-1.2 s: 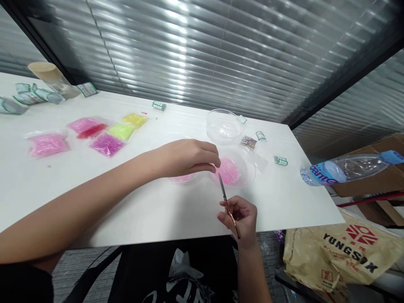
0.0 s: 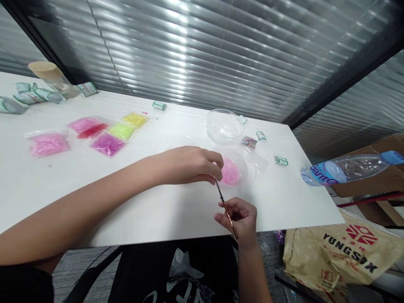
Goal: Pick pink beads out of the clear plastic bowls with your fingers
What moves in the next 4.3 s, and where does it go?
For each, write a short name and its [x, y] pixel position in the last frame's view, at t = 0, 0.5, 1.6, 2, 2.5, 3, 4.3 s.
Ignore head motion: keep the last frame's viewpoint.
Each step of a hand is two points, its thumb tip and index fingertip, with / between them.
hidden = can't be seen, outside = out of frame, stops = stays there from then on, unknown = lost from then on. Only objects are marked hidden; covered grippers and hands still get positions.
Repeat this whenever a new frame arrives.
rose-gold handled scissors: [225, 207] [232, 198] [236, 194] [235, 194] [234, 195] [233, 197] [228, 205]
left hand: [213, 180]/[216, 182] [194, 156]/[202, 157] [176, 172]/[184, 178] [184, 167]/[188, 171] [192, 159]/[193, 164] [217, 160]/[217, 165] [219, 181]/[224, 180]
right hand: [212, 215]/[220, 212] [222, 203]/[225, 203] [226, 199]/[227, 200] [226, 199]/[227, 199] [224, 199]/[226, 201] [223, 201]/[225, 202] [215, 216]/[224, 214]

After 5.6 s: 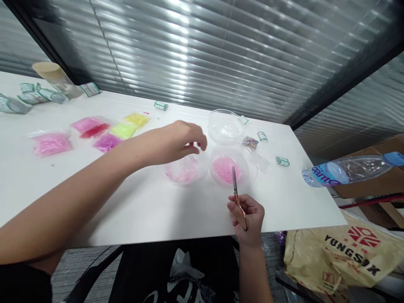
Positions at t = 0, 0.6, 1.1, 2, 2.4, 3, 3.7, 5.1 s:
rose-gold handled scissors: [237, 197] [238, 194] [237, 195] [226, 208] [226, 208] [236, 197] [239, 194] [238, 193]
left hand: [199, 152]/[204, 156] [177, 169]/[187, 175] [185, 169]/[185, 174] [212, 187]/[238, 177] [215, 190]/[240, 184] [187, 141]/[193, 139] [167, 151]/[172, 154] [193, 154]/[193, 161]
right hand: [227, 201]/[228, 202] [229, 199]/[230, 200] [228, 199]/[229, 201] [215, 221]/[223, 215] [214, 221]/[224, 216] [226, 203]/[228, 203] [229, 197]/[231, 198] [229, 198]/[230, 198]

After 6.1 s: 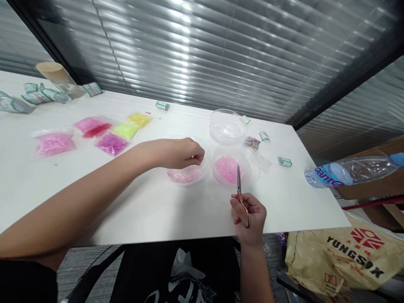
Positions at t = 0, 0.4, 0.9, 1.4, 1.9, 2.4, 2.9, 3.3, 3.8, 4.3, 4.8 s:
rose-gold handled scissors: [240, 194] [236, 195] [230, 205] [230, 209] [230, 209] [229, 209] [240, 195] [241, 196] [240, 195] [240, 196] [234, 201]
left hand: [197, 162]/[196, 168] [207, 161]/[206, 165] [213, 165]/[223, 157] [218, 183]/[248, 166] [219, 190]/[251, 171] [220, 190]/[252, 173] [187, 164]/[196, 166] [174, 170]/[193, 165] [190, 180]/[196, 174] [187, 162]/[187, 168] [207, 165]/[208, 170]
right hand: [231, 198]/[231, 199] [227, 199]/[229, 201] [219, 215]/[226, 211] [218, 222]/[226, 217] [218, 224]/[225, 216] [217, 224]/[226, 216] [231, 201]/[231, 201] [232, 199]/[233, 200] [232, 200]/[232, 200] [232, 200]/[233, 200] [222, 209]/[227, 206]

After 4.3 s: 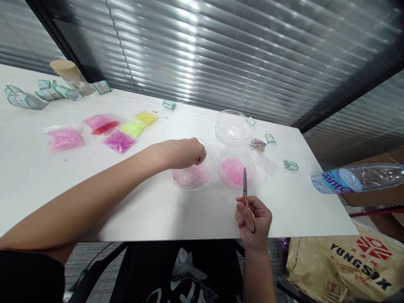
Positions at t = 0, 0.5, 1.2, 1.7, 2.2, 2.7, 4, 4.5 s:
rose-gold handled scissors: [246, 198] [239, 203] [236, 206] [234, 207] [233, 207] [233, 208] [245, 197] [242, 198]
left hand: [193, 162]/[192, 168] [213, 166]/[214, 170] [230, 181]/[229, 184] [228, 180]/[226, 179] [228, 184]/[233, 186] [226, 190]/[232, 192] [201, 160]/[201, 164] [224, 169]/[233, 175]
right hand: [237, 202]/[238, 201] [227, 210]/[232, 208] [222, 214]/[231, 210] [220, 212]/[228, 210] [220, 216]/[229, 214] [219, 219]/[227, 213] [235, 200]/[236, 201] [232, 200]/[233, 201]

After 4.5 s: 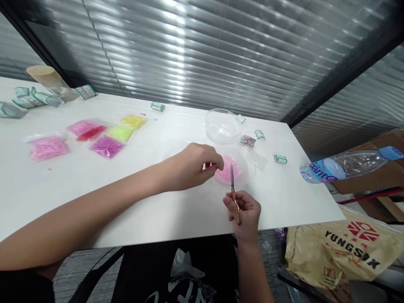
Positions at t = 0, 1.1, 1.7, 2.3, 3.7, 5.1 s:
rose-gold handled scissors: [234, 194] [228, 202] [227, 204] [235, 194] [235, 192] [223, 207]
left hand: [213, 167]/[222, 173] [225, 177]/[229, 179] [223, 183]/[228, 188] [185, 159]/[191, 165] [195, 162]/[193, 169] [216, 190]/[221, 191]
right hand: [223, 197]/[225, 198] [216, 211]/[224, 209] [215, 212]/[223, 209] [225, 199]/[227, 200] [226, 195]/[227, 198] [210, 220]/[219, 214]

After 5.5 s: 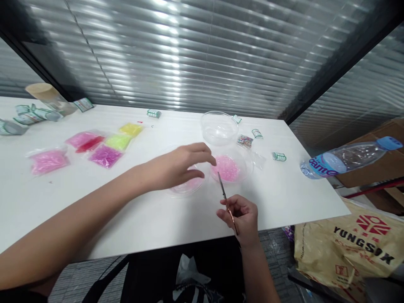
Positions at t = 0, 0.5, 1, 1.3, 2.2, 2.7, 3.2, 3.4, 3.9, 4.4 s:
rose-gold handled scissors: [227, 203] [235, 193] [235, 193] [235, 193] [228, 200] [222, 209] [222, 210] [222, 210] [221, 211] [227, 204]
left hand: [203, 173]/[215, 169] [187, 174]/[191, 179] [189, 170]/[185, 178] [189, 176]/[190, 180] [202, 168]/[203, 170] [203, 181]/[211, 179] [204, 191]/[228, 182] [205, 193]/[231, 185] [208, 198]/[237, 188] [201, 173]/[223, 157]
right hand: [215, 210]/[222, 208] [227, 197]/[228, 199] [226, 197]/[228, 198] [227, 197]/[228, 198] [218, 209]/[222, 207] [213, 227]/[221, 218] [212, 228]/[221, 221] [212, 229]/[220, 220] [212, 231]/[220, 221] [216, 216]/[223, 211]

